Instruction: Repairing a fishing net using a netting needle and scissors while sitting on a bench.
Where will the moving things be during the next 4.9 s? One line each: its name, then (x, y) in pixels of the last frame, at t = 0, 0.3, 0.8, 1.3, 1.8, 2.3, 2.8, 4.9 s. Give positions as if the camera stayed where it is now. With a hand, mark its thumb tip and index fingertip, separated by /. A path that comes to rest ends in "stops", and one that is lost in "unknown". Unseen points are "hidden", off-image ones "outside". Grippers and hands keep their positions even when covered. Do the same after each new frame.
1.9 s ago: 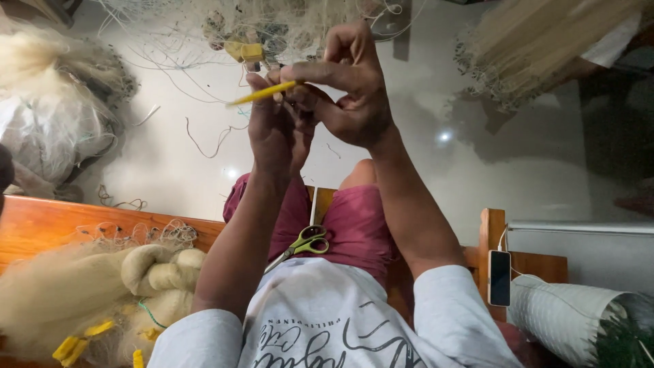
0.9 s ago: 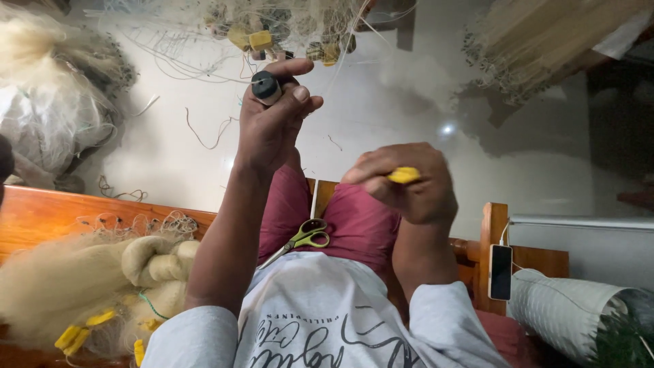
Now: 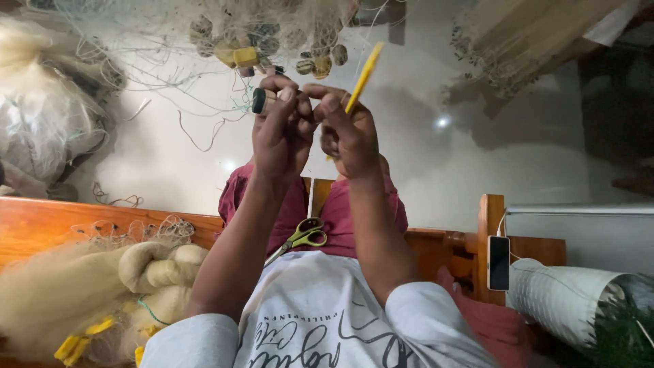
yellow netting needle: (357, 94) (379, 95) (416, 102) (427, 104) (436, 113) (433, 118) (431, 114) (214, 325)
small black and beige net float: (266, 100) (274, 102) (328, 98) (337, 98) (353, 113) (354, 116) (347, 114) (298, 102)
left hand: (287, 93)/(290, 90) (297, 98)/(293, 93) (352, 100)/(347, 75) (365, 93)/(361, 90) (362, 95)/(359, 93) (355, 100)/(352, 88) (338, 111)/(341, 48) (327, 94)/(282, 32)
right hand: (330, 94)/(314, 93) (352, 83)/(340, 89) (392, 89)/(378, 94) (404, 90)/(388, 95) (418, 98)/(401, 102) (411, 104)/(393, 109) (406, 103)/(390, 107) (218, 275)/(201, 281)

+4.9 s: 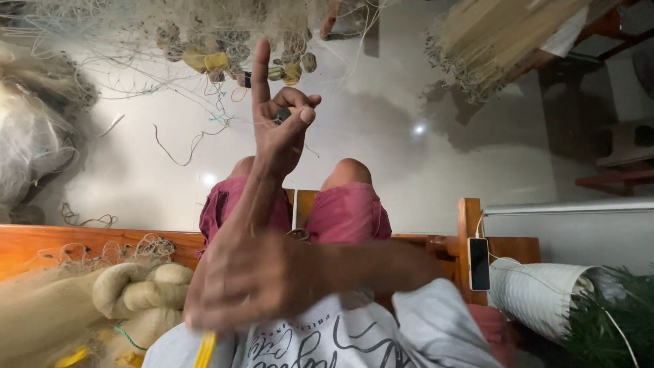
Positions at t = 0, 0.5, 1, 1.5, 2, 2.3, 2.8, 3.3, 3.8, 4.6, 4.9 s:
yellow netting needle: (206, 348) (350, 91) (323, 81) (351, 105) (285, 190) (282, 200) (290, 207) (292, 217) (285, 222) (315, 214) (355, 76)
small black and beige net float: (283, 116) (288, 115) (293, 115) (304, 110) (303, 115) (296, 111) (281, 110) (276, 113) (264, 125) (266, 117) (271, 110)
left hand: (311, 108)/(264, 48) (261, 101)/(240, 34) (272, 76)/(298, 45) (299, 79)/(311, 55) (314, 86)/(333, 72) (306, 79)/(331, 61) (288, 80)/(310, 63) (285, 84)/(306, 68) (273, 100)/(295, 88) (264, 80)/(284, 80) (267, 66)/(294, 79)
right hand: (209, 295)/(191, 303) (361, 107)/(356, 85) (330, 89)/(325, 57) (342, 120)/(341, 108) (286, 183)/(273, 168) (285, 190)/(270, 174) (297, 200)/(278, 185) (303, 207)/(281, 192) (292, 215)/(276, 204) (312, 225)/(266, 181) (343, 79)/(337, 53)

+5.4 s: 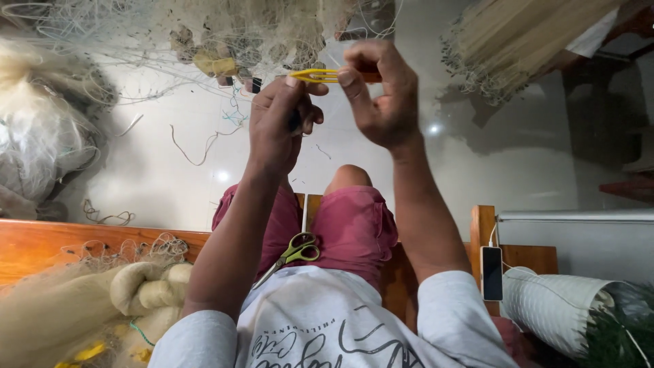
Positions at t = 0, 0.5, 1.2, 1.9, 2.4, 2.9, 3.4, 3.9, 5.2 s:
yellow netting needle: (341, 76) (483, 157) (401, 204) (381, 129) (334, 99) (341, 98) (320, 130) (571, 178) (475, 57)
small black and beige net float: (294, 121) hidden hidden (288, 130) (283, 136) (281, 139) (283, 129) (285, 119) (271, 127)
left hand: (295, 82)/(318, 97) (313, 79)/(334, 86) (303, 84)/(322, 91) (283, 126)/(311, 85) (284, 126)/(277, 68) (282, 123)/(285, 72) (312, 107)/(308, 94) (313, 111)/(298, 97) (255, 89)/(263, 99)
right hand: (343, 73)/(344, 61) (460, 141)/(454, 126) (371, 210)/(358, 197) (391, 135)/(379, 97) (326, 94)/(341, 81) (316, 115)/(330, 94) (305, 143)/(297, 131) (616, 212)/(639, 161) (488, 70)/(480, 29)

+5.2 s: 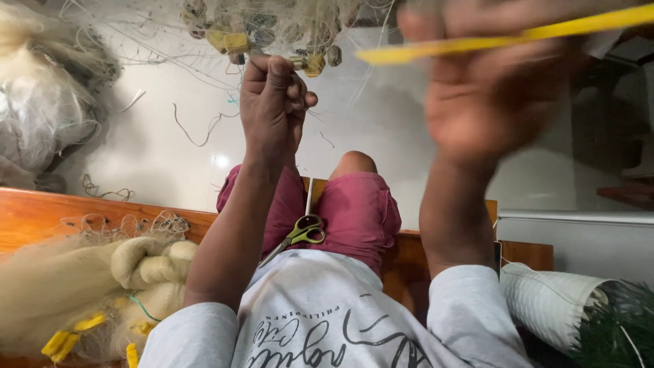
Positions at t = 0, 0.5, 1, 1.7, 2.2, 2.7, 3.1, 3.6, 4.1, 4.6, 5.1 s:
yellow netting needle: (511, 38) (365, 111) (385, 75) (392, 58) (395, 65) (349, 175) (396, 83) (342, 112) (386, 108) (446, 105) (403, 105)
small black and beige net float: (291, 103) (294, 105) (299, 111) (312, 117) (321, 116) (322, 114) (327, 116) (325, 112) (324, 108) (327, 112) (329, 111)
left hand: (278, 62)/(284, 73) (282, 65)/(285, 76) (293, 65)/(295, 77) (310, 76)/(309, 79) (317, 80)/(316, 80) (312, 85)/(318, 89) (312, 78)/(322, 87) (303, 74)/(351, 68) (334, 80)/(347, 69) (334, 90)/(342, 82) (334, 96)/(334, 72)
right hand: (523, 52)/(519, 9) (354, 132)/(344, 129) (368, 21)/(404, 43) (409, 26)/(408, 60) (425, 13)/(415, 52) (354, 186)/(338, 157) (383, 72)/(387, 72) (339, 116)/(336, 117) (380, 123)/(367, 119) (417, 109)/(395, 108) (404, 88)/(366, 83)

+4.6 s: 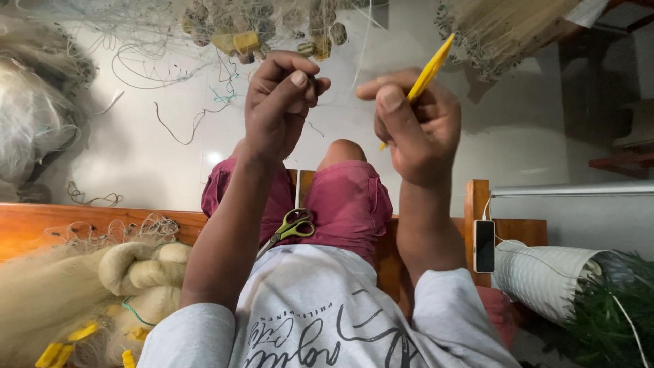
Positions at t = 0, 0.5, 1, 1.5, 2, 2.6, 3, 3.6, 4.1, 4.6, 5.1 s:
yellow netting needle: (419, 88) (378, 91) (413, 85) (412, 96) (403, 99) (376, 87) (351, 38) (272, 52) (281, 236) (374, 72) (273, 79)
small black and beige net float: (297, 103) (300, 102) (316, 80) (325, 66) (309, 91) (274, 112) (267, 125) (285, 111) (266, 95) (259, 105) (254, 125)
left hand: (302, 78)/(311, 69) (304, 85)/(301, 59) (313, 60)/(311, 41) (331, 27)/outside (296, 65)/(299, 46) (256, 93)/(266, 76) (251, 106)/(257, 85) (289, 108)/(279, 74) (266, 81)/(254, 53) (225, 94)/(245, 67) (226, 107)/(240, 91)
right hand: (388, 94)/(366, 95) (376, 72)/(339, 69) (390, 49)/(376, 47) (395, 63)/(384, 57) (382, 75)/(369, 73) (363, 113)/(347, 109) (321, 44)/(329, 31) (269, 81)/(249, 30) (297, 286)/(279, 288) (373, 88)/(367, 89) (281, 86)/(273, 66)

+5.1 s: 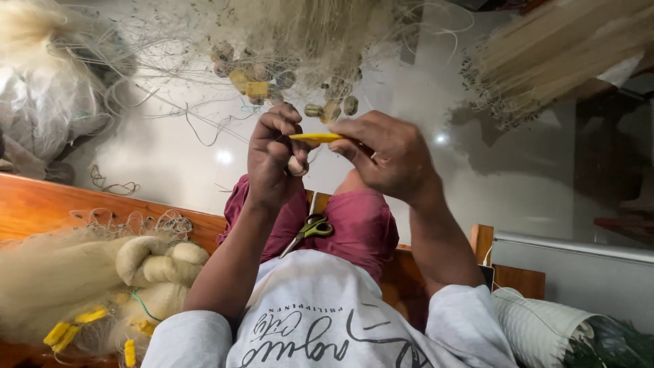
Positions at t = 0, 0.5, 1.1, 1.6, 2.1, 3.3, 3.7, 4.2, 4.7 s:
yellow netting needle: (325, 138) (383, 143) (314, 172) (307, 193) (312, 199) (417, 167) (379, 100) (338, 112) (412, 146)
small black and beige net float: (296, 166) (296, 165) (288, 158) (292, 161) (299, 167) (287, 138) (307, 144) (329, 150) (316, 155)
left hand: (277, 149)/(289, 134) (279, 135)/(294, 135) (273, 130)/(294, 134) (262, 131)/(285, 136) (302, 146)/(285, 145) (272, 91)/(285, 102) (294, 83)/(304, 103) (328, 109)/(328, 123) (311, 116)/(315, 123)
right hand: (330, 144)/(327, 127) (375, 170)/(376, 155) (295, 168)/(283, 131) (298, 183)/(286, 180) (303, 190)/(295, 193) (404, 172)/(387, 145) (360, 98)/(368, 85) (334, 120)/(338, 98) (412, 162)/(399, 153)

